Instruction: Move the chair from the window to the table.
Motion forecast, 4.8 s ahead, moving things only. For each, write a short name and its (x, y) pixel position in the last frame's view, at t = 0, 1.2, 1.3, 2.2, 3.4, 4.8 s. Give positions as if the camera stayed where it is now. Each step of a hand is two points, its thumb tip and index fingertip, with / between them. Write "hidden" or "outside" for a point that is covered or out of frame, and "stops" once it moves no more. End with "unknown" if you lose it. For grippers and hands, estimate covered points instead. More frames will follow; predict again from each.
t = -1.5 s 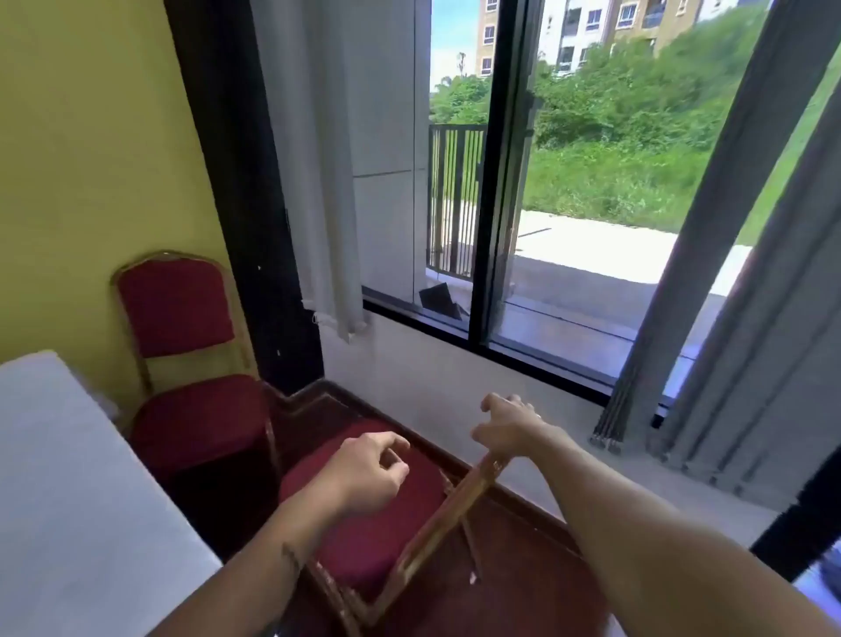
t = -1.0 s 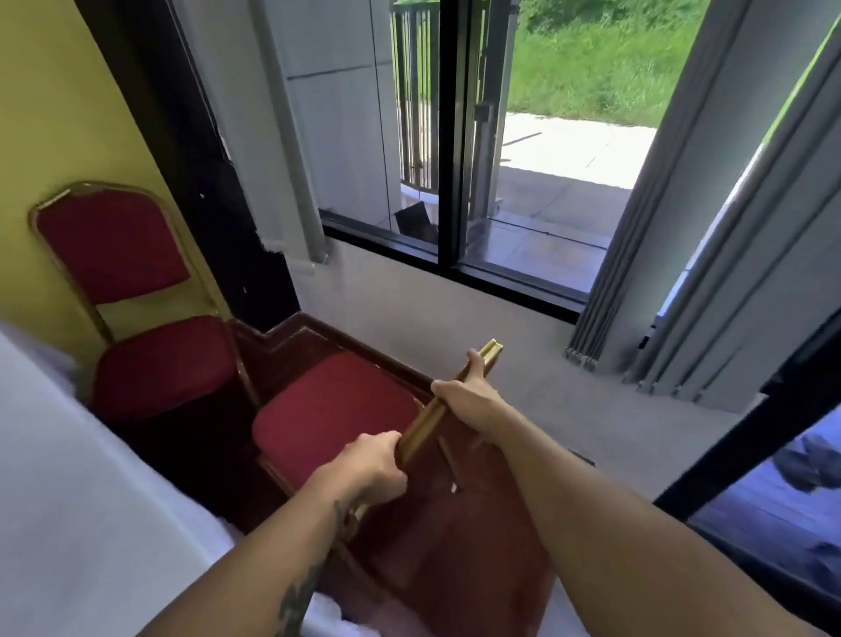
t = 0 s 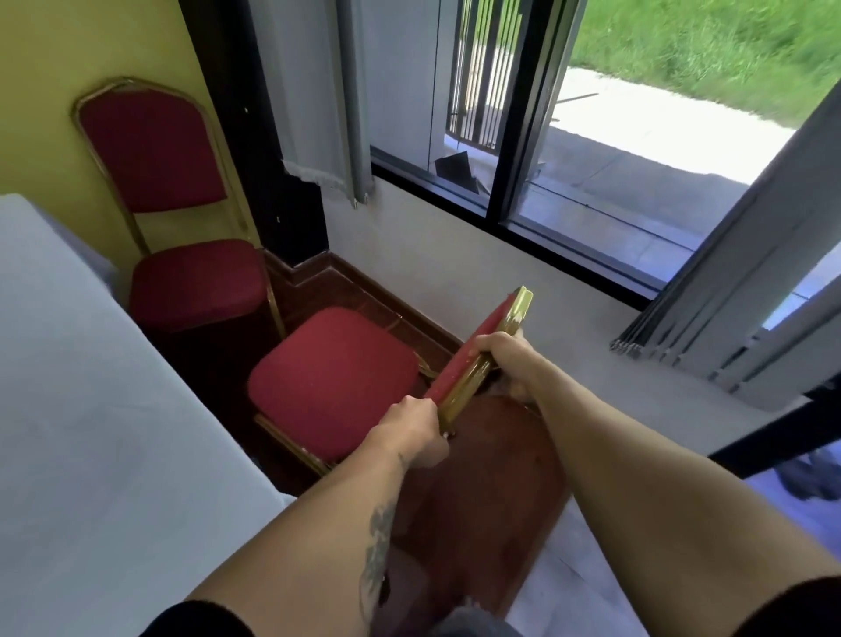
red padded chair with gold frame: (381, 387) (418, 353) (414, 356) (428, 326) (345, 304) (212, 479)
left hand: (440, 435)/(433, 427) (520, 365)/(475, 339) (513, 364)/(474, 341) (495, 334)/(456, 317) (402, 294)/(362, 293) (278, 220)/(243, 220)
right hand: (471, 354)/(491, 334) (477, 286)/(473, 269) (471, 286)/(467, 268) (447, 273)/(429, 254) (342, 249)/(331, 241) (267, 189)/(259, 198)

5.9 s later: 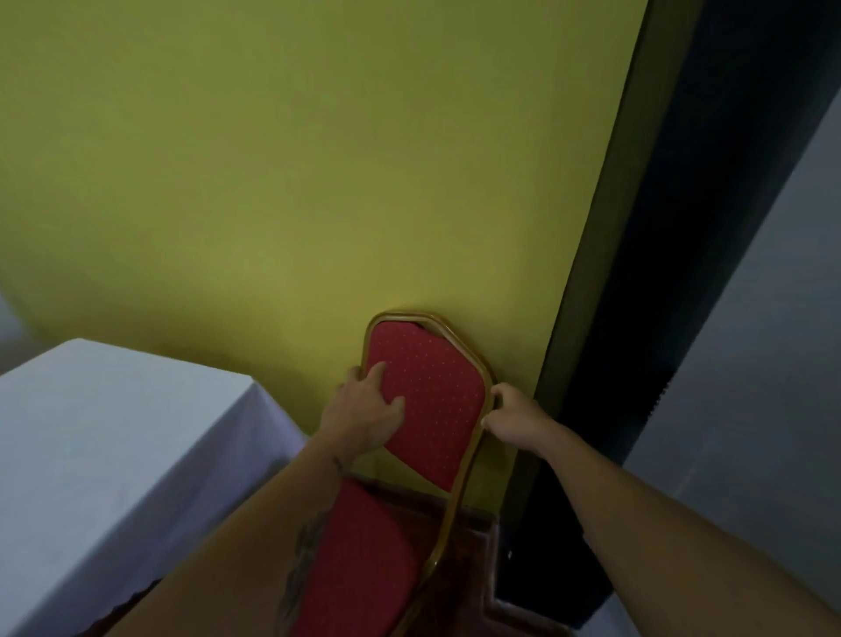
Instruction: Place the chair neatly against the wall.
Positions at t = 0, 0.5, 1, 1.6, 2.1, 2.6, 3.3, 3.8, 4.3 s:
red padded chair with gold frame: (407, 453) (433, 443) (395, 414) (341, 468) (335, 509) (342, 538) (330, 533) (266, 581) (166, 626)
left hand: (403, 395)/(381, 361) (436, 327)/(402, 314) (463, 333)/(418, 313) (465, 363)/(422, 330) (458, 409)/(429, 373) (499, 465)/(428, 439) (474, 484)/(414, 453) (377, 607)/(343, 545) outside
right hand: (486, 419)/(487, 394) (469, 374)/(487, 350) (474, 382)/(482, 365) (470, 424)/(471, 396) (514, 469)/(483, 445) (458, 375)/(455, 381) (426, 399)/(434, 386) (358, 490)/(374, 474) (215, 570)/(266, 527)

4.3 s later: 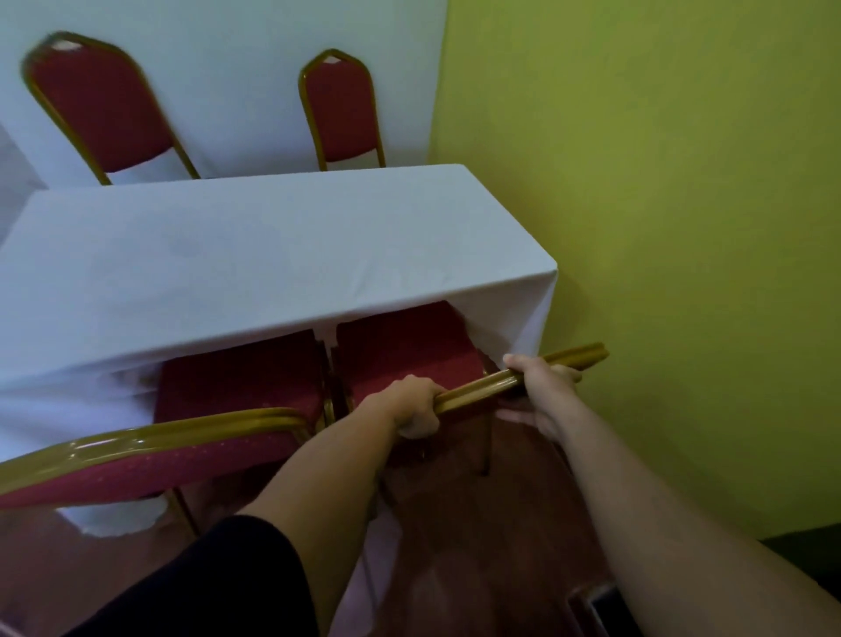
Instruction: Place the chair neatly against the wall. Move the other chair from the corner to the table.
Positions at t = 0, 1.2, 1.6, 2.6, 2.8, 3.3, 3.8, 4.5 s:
red padded chair with gold frame: (440, 368) (423, 366) (398, 332) stops
left hand: (428, 421)/(451, 398) (270, 351)/(293, 347) outside outside outside outside outside (67, 43)/(66, 42)
right hand: (501, 360)/(536, 366) (414, 349)/(461, 324) (106, 323)/(156, 291) outside outside outside (4, 51)/(40, 54) (29, 64)/(69, 68)

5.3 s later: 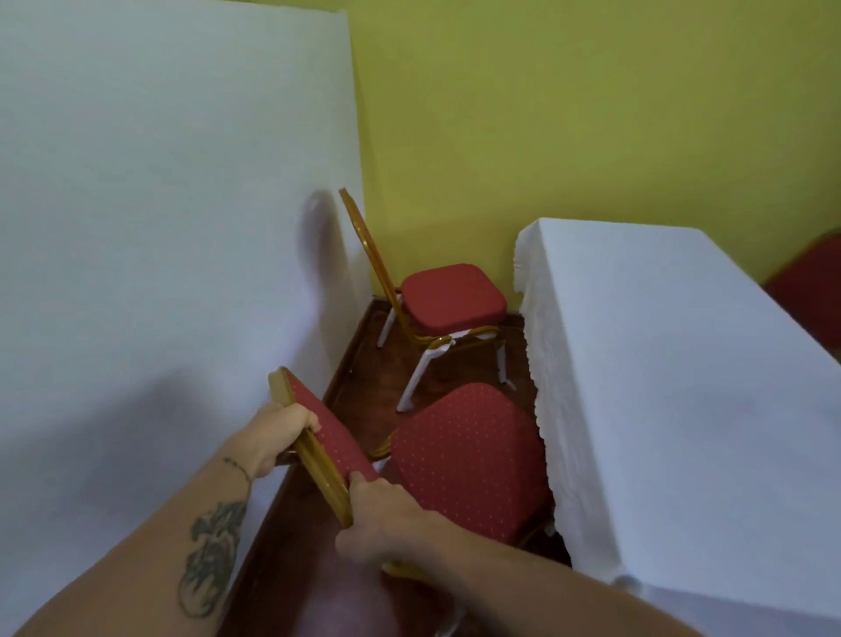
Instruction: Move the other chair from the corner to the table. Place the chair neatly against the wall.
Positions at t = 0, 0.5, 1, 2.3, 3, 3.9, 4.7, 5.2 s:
red padded chair with gold frame: (420, 466) (468, 434) (474, 429) (488, 391) (494, 359) stops
red padded chair with gold frame: (434, 302) (434, 302) (434, 302) (434, 302) (434, 302) (413, 272) (442, 292) (462, 301)
left hand: (316, 428)/(313, 422) (400, 377)/(394, 378) (407, 359)/(398, 351) (479, 299)/(464, 302) (383, 210)/(388, 209) (361, 214)/(356, 213) (386, 219)/(382, 209) (407, 218)/(403, 213)
right hand: (346, 535)/(360, 468) (407, 470)/(425, 429) (389, 438)/(418, 403) (441, 346)/(474, 325) (423, 260)/(439, 250) (353, 240)/(374, 233) (370, 250)/(393, 246) (386, 249)/(413, 244)

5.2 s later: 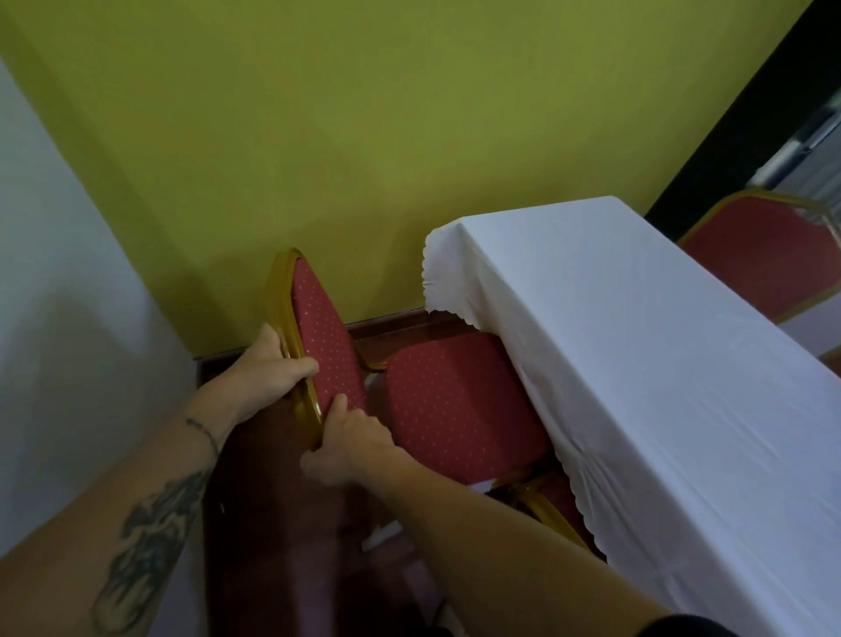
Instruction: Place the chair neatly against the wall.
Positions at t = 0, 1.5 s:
red padded chair with gold frame: (414, 401) (471, 399)
left hand: (319, 361)/(298, 343) (482, 409)/(469, 408)
right hand: (304, 457)/(343, 395) (530, 507)/(550, 511)

